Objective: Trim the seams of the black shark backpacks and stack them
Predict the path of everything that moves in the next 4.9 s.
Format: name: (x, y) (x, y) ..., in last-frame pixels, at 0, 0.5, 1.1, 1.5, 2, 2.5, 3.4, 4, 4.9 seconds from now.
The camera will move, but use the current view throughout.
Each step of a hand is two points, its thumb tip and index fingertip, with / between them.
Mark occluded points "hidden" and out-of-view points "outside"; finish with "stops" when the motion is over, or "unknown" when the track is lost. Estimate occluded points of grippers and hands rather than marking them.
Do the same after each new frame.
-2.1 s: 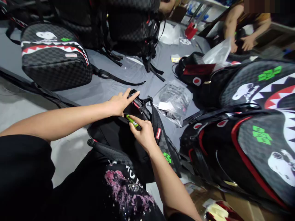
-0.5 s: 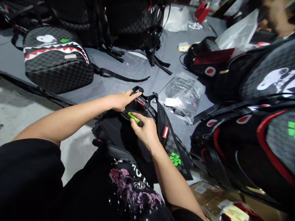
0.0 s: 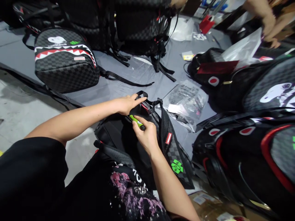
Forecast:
green thread trimming tool: (137, 122) (137, 121) (138, 123) (138, 122) (147, 121) (181, 118) (183, 125) (186, 136) (172, 128)
black checkered shark backpack: (141, 141) (140, 141) (140, 140) (140, 141) (138, 139) (140, 137) (140, 140) (144, 147) (136, 150)
small black and pink tag: hidden hidden hidden hidden hidden hidden (170, 112) (166, 121) (150, 119)
left hand: (127, 112)/(146, 98) (127, 111)/(146, 97) (127, 112)/(146, 98) (127, 112)/(146, 98) (127, 110)/(145, 97) (127, 110)/(144, 97) (126, 111)/(145, 97) (160, 119)/(161, 109) (128, 121)/(130, 116)
right hand: (134, 121)/(132, 116) (134, 121)/(132, 116) (134, 122)/(132, 116) (133, 122)/(132, 116) (145, 119)/(141, 115) (178, 118)/(186, 120) (176, 117)/(172, 114) (180, 126)/(171, 120) (159, 121)/(156, 122)

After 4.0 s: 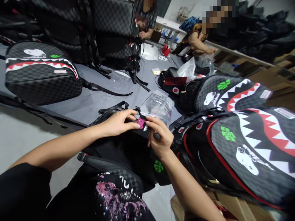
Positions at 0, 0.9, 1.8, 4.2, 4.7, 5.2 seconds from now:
green thread trimming tool: (157, 136) (146, 130) hidden outside hidden (148, 171)
black checkered shark backpack: (127, 150) (123, 154) (123, 149) (52, 55) stops
black checkered shark backpack: (237, 150) (237, 150) (237, 150) (256, 158) (180, 192) (105, 127)
small black and pink tag: (142, 125) (129, 125) hidden hidden hidden hidden
left hand: (137, 124)/(138, 115) (111, 128)/(113, 124) (107, 131)/(103, 115) (102, 104)/(102, 95) unknown
right hand: (152, 128)/(145, 124) (136, 126)/(135, 127) (123, 129)/(119, 130) outside unknown

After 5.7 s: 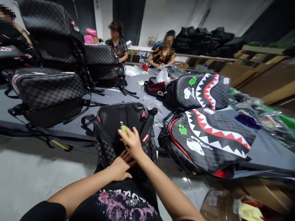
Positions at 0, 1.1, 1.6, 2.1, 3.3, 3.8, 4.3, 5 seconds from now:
green thread trimming tool: (124, 130) (158, 139) (158, 134) (155, 133) (155, 133) (155, 137) (135, 141) (135, 138)
black checkered shark backpack: (124, 136) (127, 133) (124, 132) (124, 131) (126, 132) (125, 134) (123, 155) (125, 149)
left hand: (133, 178)/(137, 161) (142, 131)/(141, 124) (141, 134)/(140, 132) (140, 133)/(139, 133) (139, 133)/(139, 132) (138, 130)/(135, 123) (126, 134)/(125, 131) (122, 130)/(129, 110)
right hand: (125, 140)/(121, 131) (152, 135)/(153, 135) (152, 129)/(151, 133) (150, 130)/(149, 133) (148, 131)/(148, 133) (149, 133)/(150, 130) (132, 137)/(130, 131) (130, 137)/(129, 131)

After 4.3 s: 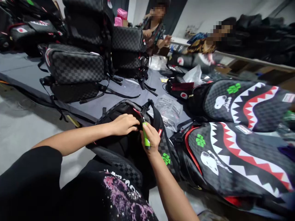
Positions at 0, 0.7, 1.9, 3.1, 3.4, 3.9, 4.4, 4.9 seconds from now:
green thread trimming tool: (146, 135) (146, 133) (144, 126) (145, 127) (146, 127) (144, 126) (143, 127) (141, 126)
black checkered shark backpack: (131, 144) (133, 142) (129, 137) (130, 138) (131, 138) (130, 137) stops
left hand: (137, 126)/(137, 123) (134, 122)/(146, 103) (135, 120)/(148, 104) (137, 120)/(151, 105) (138, 119)/(151, 106) (139, 118)/(151, 106) stops
right hand: (143, 130)/(144, 124) (141, 130)/(141, 124) (142, 127)/(138, 124) (142, 127)/(138, 124) (141, 127)/(138, 124) (142, 127)/(138, 124) (141, 127)/(137, 123) (139, 126)/(135, 122)

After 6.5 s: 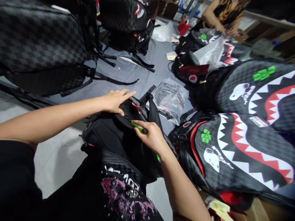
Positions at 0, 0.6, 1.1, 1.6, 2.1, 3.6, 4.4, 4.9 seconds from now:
green thread trimming tool: (138, 127) (132, 124) (130, 123) (133, 125) (132, 123) (128, 120) (132, 123) (127, 120)
left hand: (124, 114)/(137, 92) (120, 114)/(138, 93) (120, 117)/(137, 93) (117, 110)/(137, 94) stops
right hand: (134, 128)/(130, 122) (128, 124)/(125, 117) (127, 124)/(124, 117) (130, 125)/(126, 119) (129, 123)/(126, 117) (124, 120)/(123, 116) (128, 123)/(123, 116) (126, 122)/(122, 115)

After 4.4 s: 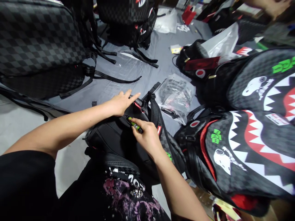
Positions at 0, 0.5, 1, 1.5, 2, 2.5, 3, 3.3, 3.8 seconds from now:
green thread trimming tool: (136, 126) (131, 123) (131, 123) (190, 122) (186, 125) (187, 122) (181, 125) (177, 138) (147, 124)
black checkered shark backpack: (133, 141) (131, 138) (130, 138) (128, 135) (131, 136) (132, 137) (135, 147) (135, 147) (130, 142)
small black and pink tag: hidden hidden hidden hidden (168, 106) (166, 108) (165, 116) (151, 124) (137, 116)
left hand: (121, 111)/(139, 94) (121, 111)/(139, 93) (121, 110)/(138, 93) (120, 110)/(138, 93) (120, 109)/(138, 93) (121, 110)/(138, 93) (149, 111)/(151, 91) (151, 124)/(145, 114) (117, 123)/(110, 102)
right hand: (132, 126)/(126, 119) (129, 125)/(125, 118) (129, 125)/(126, 118) (175, 117)/(170, 109) (168, 111)/(173, 105) (170, 111)/(168, 111) (178, 120)/(168, 114) (169, 125)/(161, 114) (147, 123)/(140, 117)

